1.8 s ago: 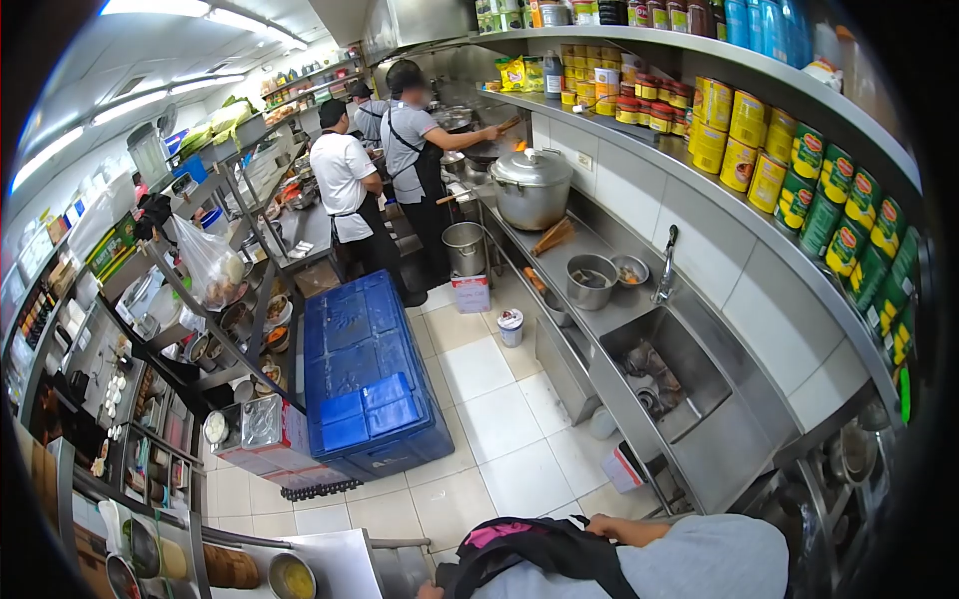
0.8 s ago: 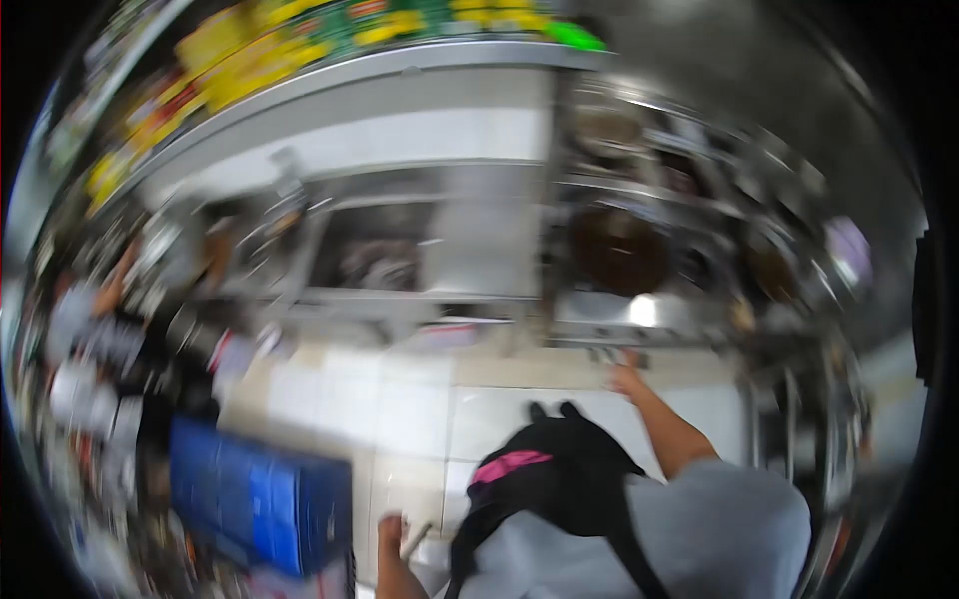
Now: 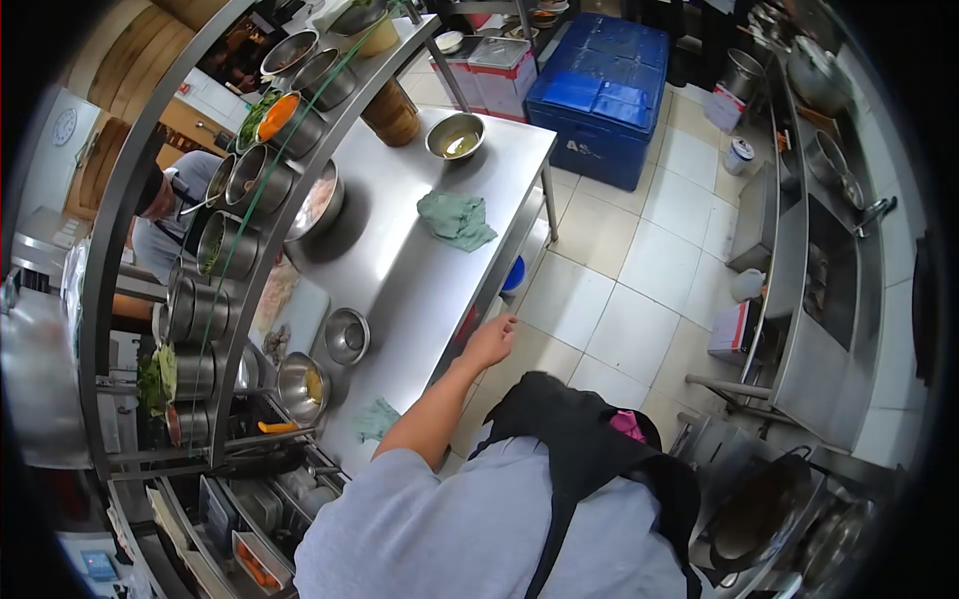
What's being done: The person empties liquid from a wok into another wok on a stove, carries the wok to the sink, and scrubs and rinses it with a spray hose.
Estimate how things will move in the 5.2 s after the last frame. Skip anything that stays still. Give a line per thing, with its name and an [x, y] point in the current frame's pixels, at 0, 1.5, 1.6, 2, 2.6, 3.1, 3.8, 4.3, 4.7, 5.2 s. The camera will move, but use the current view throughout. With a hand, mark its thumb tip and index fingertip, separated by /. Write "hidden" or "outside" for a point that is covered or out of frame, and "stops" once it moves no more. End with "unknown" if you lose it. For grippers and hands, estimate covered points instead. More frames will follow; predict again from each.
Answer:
green cloth: [456, 220] [505, 398] [518, 413] [511, 442] [505, 400] [550, 380] [626, 397] [606, 324] [624, 228] [693, 177]
brown cloth: hidden outside outside [600, 590] [591, 581] outside [729, 553] [869, 330] [892, 231] [880, 197]
curved steel faucet spout: [866, 222] [866, 222] [866, 222] [866, 222] [866, 222] [866, 222] [866, 222] [866, 222] [866, 222] [882, 209]
left hand: [511, 334]/[513, 321] [506, 395]/[508, 386] [512, 408]/[515, 389] [509, 437]/[517, 427] [502, 397]/[510, 382] [541, 388]/[541, 379] [615, 396]/[617, 379] [603, 334]/[601, 323] [623, 234]/[621, 229] [688, 184]/[684, 179]
right hand: [651, 479]/[646, 476] [610, 598]/[608, 598] [616, 596]/[615, 594] [613, 569]/[608, 559] [596, 575]/[607, 555] outside/[677, 589] [698, 537]/[695, 526] [867, 341]/[869, 329] [895, 222]/[896, 234] [879, 191]/[880, 201]

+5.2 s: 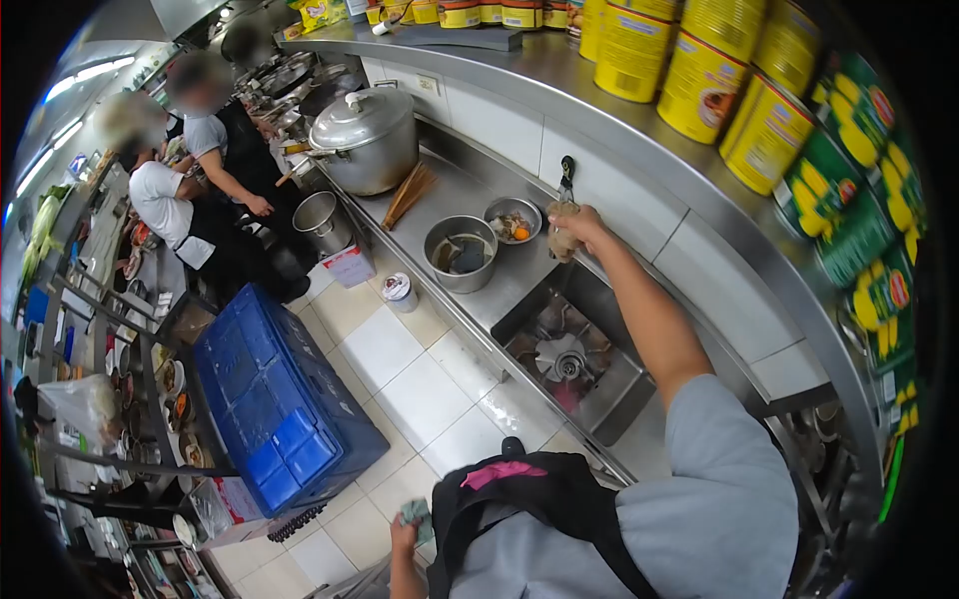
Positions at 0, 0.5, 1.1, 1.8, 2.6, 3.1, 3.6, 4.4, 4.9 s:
green cloth: [417, 518] [406, 265] [432, 264] [432, 262] [454, 244] [429, 240] [383, 490] [565, 525] [569, 549]
brown cloth: [563, 231] [524, 202] [515, 186] [511, 224] [500, 360] [536, 443] [603, 595] outside hidden
curved steel faucet spout: [566, 204] [558, 193] [554, 186] [559, 199] [548, 182] stops
small steel pot: [460, 252] [460, 252] [460, 252] [469, 249] [487, 233] [491, 224] stops
left hand: [419, 514]/[412, 504] [411, 265]/[407, 257] [438, 258]/[434, 252] [440, 259]/[434, 254] [459, 240]/[454, 236] [436, 228]/[433, 226] [393, 485]/[398, 481] [591, 529]/[587, 516] [573, 561]/[564, 550]
right hand: [550, 214]/[560, 215] [518, 184]/[535, 188] [519, 169]/[531, 178] [511, 208]/[522, 214] [516, 341]/[513, 334] [552, 437]/[552, 418] [622, 594]/[615, 574] outside [690, 595]/[680, 594]

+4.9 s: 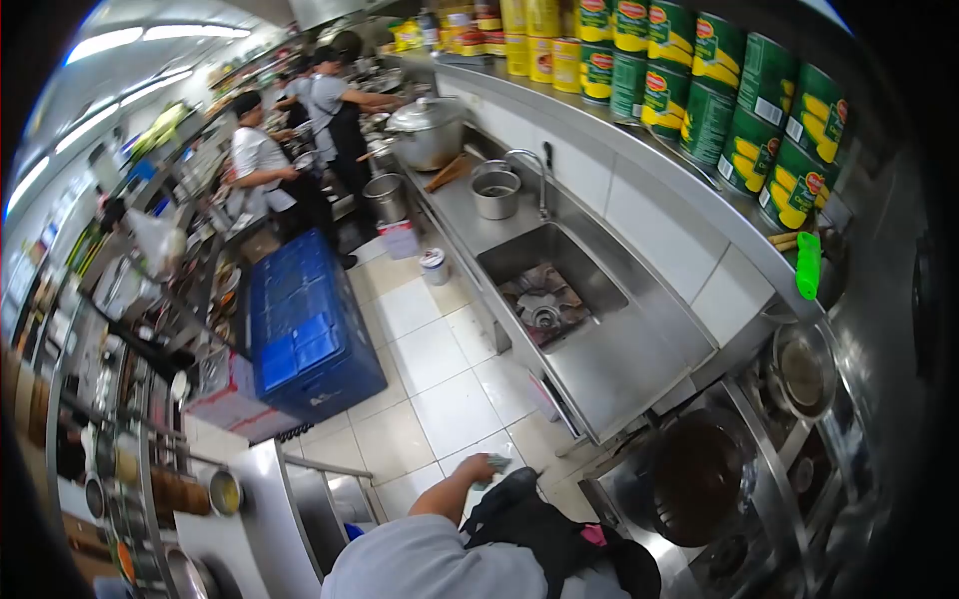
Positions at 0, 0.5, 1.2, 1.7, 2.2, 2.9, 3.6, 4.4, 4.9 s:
green cloth: [496, 464] [477, 512] [471, 462] [460, 481] [544, 538] [407, 539] [452, 525] [666, 414] [663, 421]
brown cloth: hidden hidden hidden hidden hidden outside [607, 597] [751, 534] [750, 517]
left hand: [495, 476]/[492, 466] [489, 520]/[489, 508] [476, 457]/[478, 446] [467, 483]/[470, 478] [543, 542]/[582, 525] [418, 539]/[417, 540] [457, 521]/[459, 510] [675, 408]/[663, 402] [680, 409]/[665, 406]
right hand: [612, 559]/[601, 556] [588, 560]/[581, 560] [594, 562]/[589, 564] [599, 566]/[595, 568] [603, 586]/[599, 588] [605, 594]/[599, 598] [608, 579]/[604, 579] [758, 530]/[758, 528] [754, 509]/[753, 510]

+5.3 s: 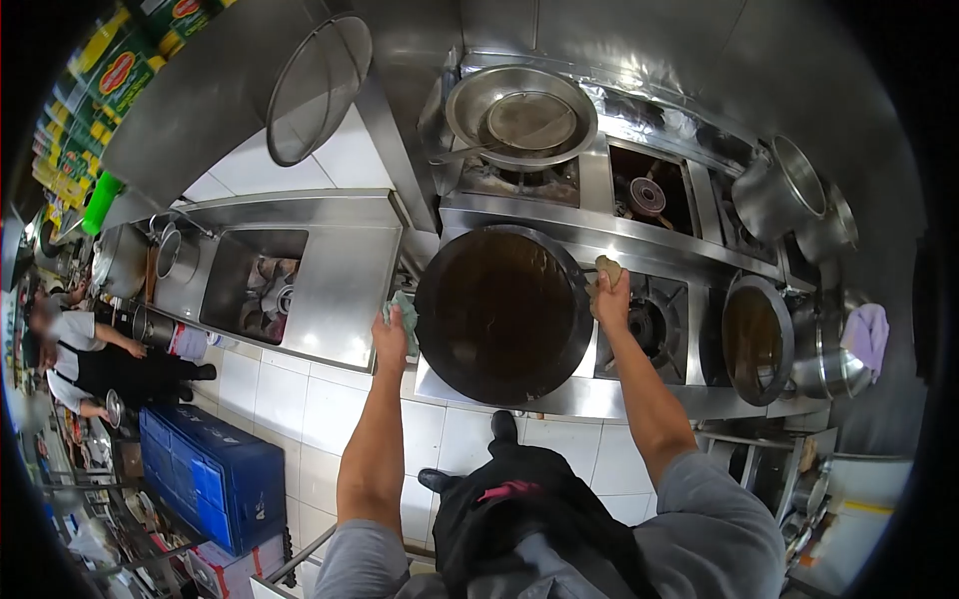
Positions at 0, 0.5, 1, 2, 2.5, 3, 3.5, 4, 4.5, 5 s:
large black two-handled wok: [503, 314] [443, 361] [311, 404] [188, 389] [162, 374] [136, 400] [109, 401] [87, 370] [79, 342] [76, 311]
green cloth: [402, 319] [341, 380] [246, 432] [171, 443] [152, 445] [133, 458] [107, 447] [88, 414] [73, 370] [69, 330]
brown cloth: [605, 274] [571, 269] [420, 274] [227, 281] [169, 289] [139, 326] [115, 336] [89, 321] [89, 300] [86, 275]
left hand: [395, 301]/[395, 306] [326, 363]/[330, 364] [227, 422]/[232, 419] [162, 437]/[166, 436] [142, 439]/[145, 433] [125, 453]/[126, 451] [100, 444]/[101, 442] [83, 410]/[84, 409] [70, 366]/[71, 365] [66, 325]/[68, 324]
right hand: [603, 268]/[610, 268] [557, 254]/[562, 248] [402, 261]/[410, 248] [215, 276]/[224, 265] [163, 289]/[171, 278] [135, 327]/[139, 318] [109, 337]/[115, 327] [87, 322]/[90, 316] [85, 298]/[90, 287] [83, 273]/[87, 269]

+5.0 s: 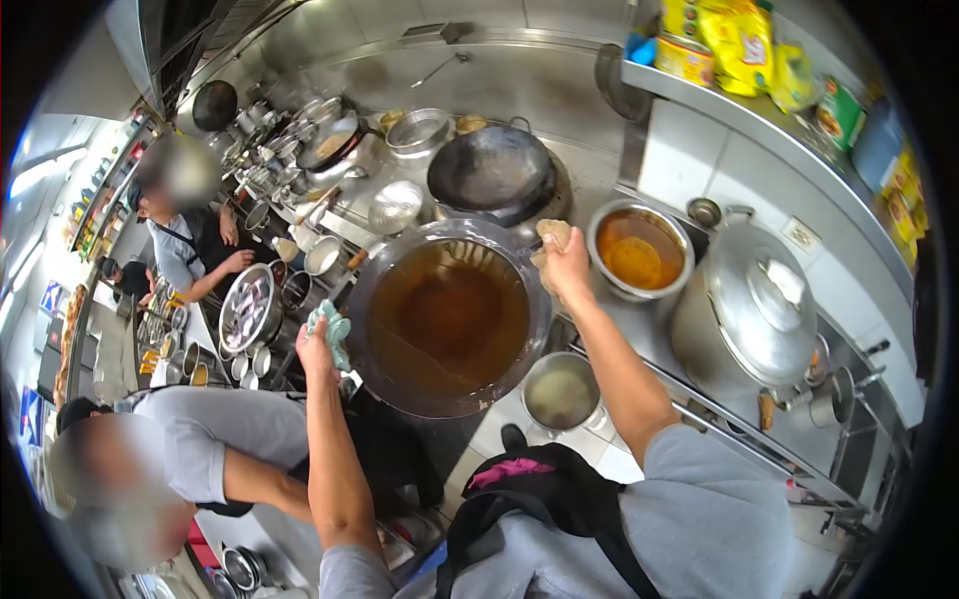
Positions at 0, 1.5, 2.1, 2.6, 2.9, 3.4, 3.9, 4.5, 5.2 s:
large black two-handled wok: [447, 317] [441, 178] [437, 178] [432, 180] stops
green cloth: [330, 332] [386, 159] [383, 156] stops
brown cloth: [550, 241] [512, 168] [510, 172] [506, 179] [504, 182] [509, 192] [503, 187] stops
left hand: [323, 313]/[325, 309] [392, 143]/[392, 143] [390, 142]/[392, 142] [386, 142]/[388, 143] [386, 143]/[383, 145] [388, 141]/[384, 146] [388, 138]/[387, 144] [390, 134]/[386, 139] [393, 138]/[392, 144]
right hand: [550, 231]/[566, 229] [512, 163]/[529, 170] [510, 167]/[527, 174] [509, 171]/[525, 179] [509, 171]/[525, 179] [513, 178]/[527, 186] [511, 173]/[522, 182] [504, 174]/[515, 186] [505, 175]/[516, 188]

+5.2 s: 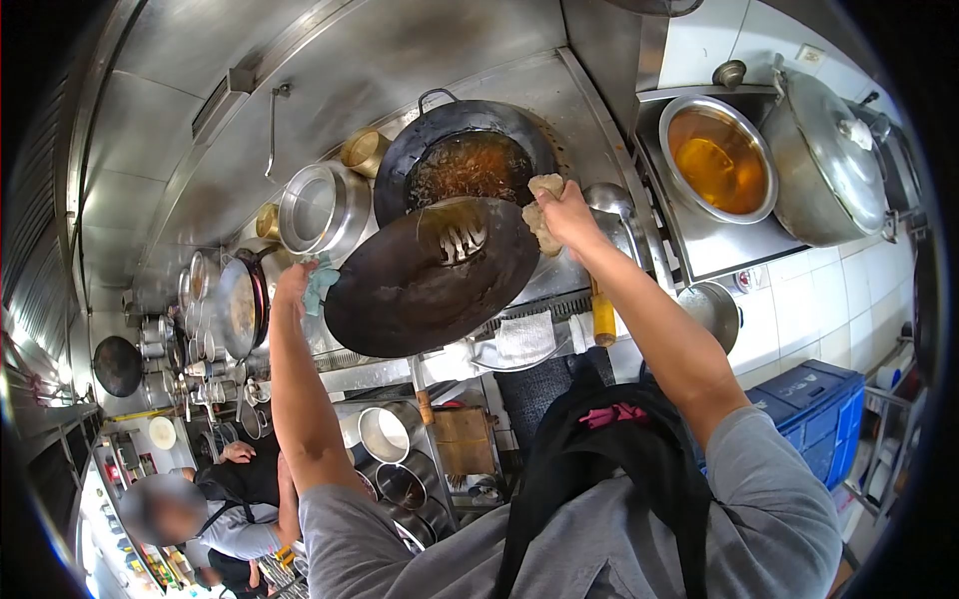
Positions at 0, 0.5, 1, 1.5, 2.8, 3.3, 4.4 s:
large black two-handled wok: [432, 277] [439, 275] [507, 257] [869, 377] hidden hidden hidden
green cloth: [318, 286] [324, 284] [347, 292] [808, 390] hidden hidden hidden
brown cloth: [542, 208] [550, 203] [636, 187] [915, 304] hidden hidden hidden
left hand: [315, 256]/[319, 261] [322, 254]/[322, 259] [328, 270]/[322, 261] [808, 418]/[810, 360] unknown
right hand: [541, 186]/[555, 189] [548, 181]/[562, 183] [643, 171]/[655, 156] unknown

